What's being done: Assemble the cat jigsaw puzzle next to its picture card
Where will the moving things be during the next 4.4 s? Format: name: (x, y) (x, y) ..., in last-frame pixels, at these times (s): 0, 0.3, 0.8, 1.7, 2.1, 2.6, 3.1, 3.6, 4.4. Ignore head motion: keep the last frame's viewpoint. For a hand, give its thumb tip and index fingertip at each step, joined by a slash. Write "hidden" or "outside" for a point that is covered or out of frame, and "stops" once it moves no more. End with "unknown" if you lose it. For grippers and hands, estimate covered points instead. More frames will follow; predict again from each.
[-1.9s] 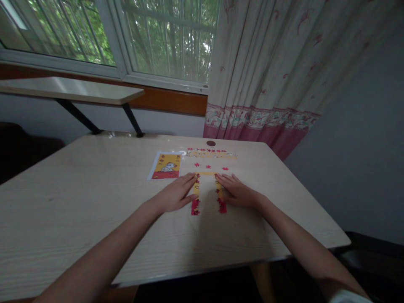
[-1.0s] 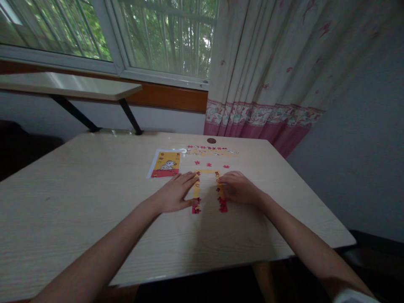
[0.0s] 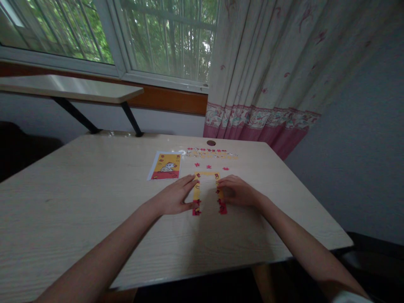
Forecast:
red jigsaw edge piece: (197, 165) (197, 165) (197, 165) (199, 165) (213, 180) (208, 186) (211, 186) (213, 193) (218, 211)
left hand: (197, 206)/(198, 182) (197, 206)/(198, 182) (198, 206)/(200, 182) (198, 205)/(199, 182) (199, 194)/(204, 183) (207, 188)/(207, 191) (207, 190)/(209, 185) (207, 197)/(209, 193) (213, 216)/(216, 212)
right hand: (222, 202)/(217, 190) (222, 202)/(217, 190) (217, 177)/(214, 174) (199, 166)/(199, 166) (214, 182)/(212, 181) (213, 188)/(212, 183) (214, 190)/(213, 185) (218, 192)/(218, 188) (224, 213)/(221, 212)

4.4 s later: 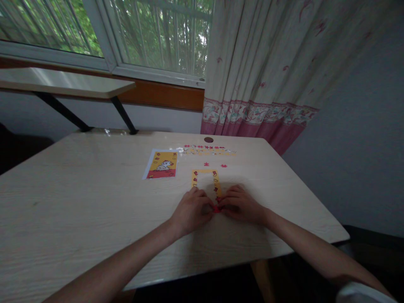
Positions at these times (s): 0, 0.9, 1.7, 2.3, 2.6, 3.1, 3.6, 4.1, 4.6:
red jigsaw edge piece: (206, 164) (206, 164) (206, 164) (206, 164) (207, 165) (207, 166) (212, 186) (205, 191) (205, 191)
left hand: (211, 214)/(214, 210) (211, 217)/(216, 216) (192, 195)/(199, 190) (193, 204)/(195, 182) (193, 204)/(195, 182) (193, 205)/(195, 182) (196, 188)/(199, 192) (202, 192)/(202, 195) (202, 189)/(202, 194)
right hand: (223, 211)/(219, 209) (222, 211)/(218, 206) (222, 209)/(220, 207) (208, 166)/(206, 164) (209, 166)/(207, 166) (209, 168)/(208, 166) (214, 185)/(214, 184) (210, 192)/(208, 190) (209, 194)/(209, 190)

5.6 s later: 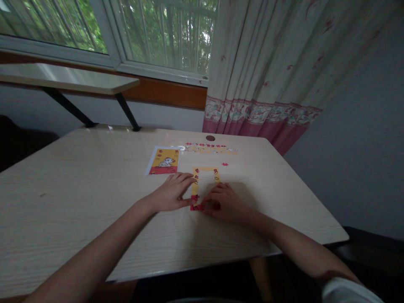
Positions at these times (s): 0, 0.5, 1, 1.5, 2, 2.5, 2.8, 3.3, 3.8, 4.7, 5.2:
red jigsaw edge piece: (225, 164) (225, 164) (225, 165) (227, 169) (225, 171) (207, 189) (206, 185) (208, 184) (212, 186) (209, 207) (209, 207)
left hand: (195, 202)/(197, 183) (194, 201)/(197, 183) (196, 201)/(197, 180) (193, 204)/(197, 179) (196, 201)/(199, 180) (203, 190)/(204, 193) (200, 185)/(201, 189) (200, 184)/(201, 187) (198, 195)/(198, 178) (201, 205)/(200, 179) (201, 205)/(200, 179)
right hand: (205, 212)/(204, 207) (202, 211)/(200, 210) (226, 172)/(222, 168) (227, 170)/(228, 170) (226, 171)/(227, 171) (209, 189)/(210, 191) (211, 187)/(211, 181) (212, 187)/(211, 183) (215, 191)/(215, 187) (213, 211)/(213, 205) (216, 211)/(214, 204)

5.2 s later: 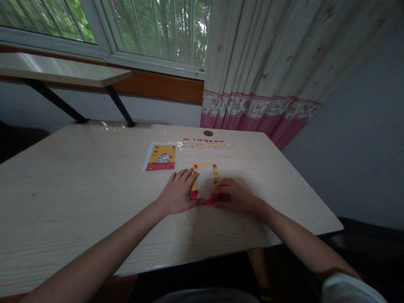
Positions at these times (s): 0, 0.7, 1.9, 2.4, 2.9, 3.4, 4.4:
right hand: (214, 206)/(213, 199) (214, 206)/(211, 205) (220, 194)/(215, 174) (218, 197)/(214, 176) (220, 180)/(216, 168) (214, 178)/(210, 167) (219, 196)/(213, 170)

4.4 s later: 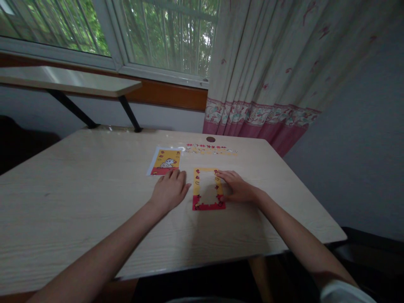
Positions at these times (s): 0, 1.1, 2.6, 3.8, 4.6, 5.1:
left hand: (189, 184)/(185, 177) (191, 185)/(187, 177) (156, 164)/(158, 158) (156, 163)/(159, 157) (186, 178)/(188, 173) (195, 189)/(199, 184)
right hand: (220, 202)/(215, 175) (221, 201)/(215, 175) (221, 202)/(215, 176) (221, 201)/(215, 175) (229, 166)/(226, 162) (226, 149)/(225, 150)

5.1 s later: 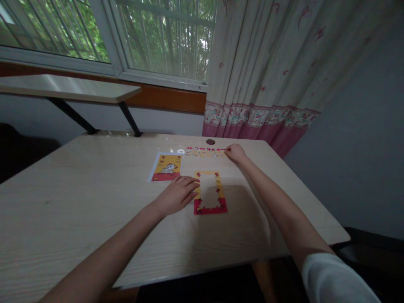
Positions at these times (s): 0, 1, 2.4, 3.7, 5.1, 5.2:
yellow jigsaw piece: (225, 151) (219, 178) (209, 184) (203, 176) stops
left hand: (196, 193)/(200, 187) (201, 192)/(206, 191) (195, 185)/(198, 185) stops
right hand: (226, 151)/(225, 152) (219, 179)/(218, 178) (211, 187)/(211, 183) (205, 177)/(204, 174) stops

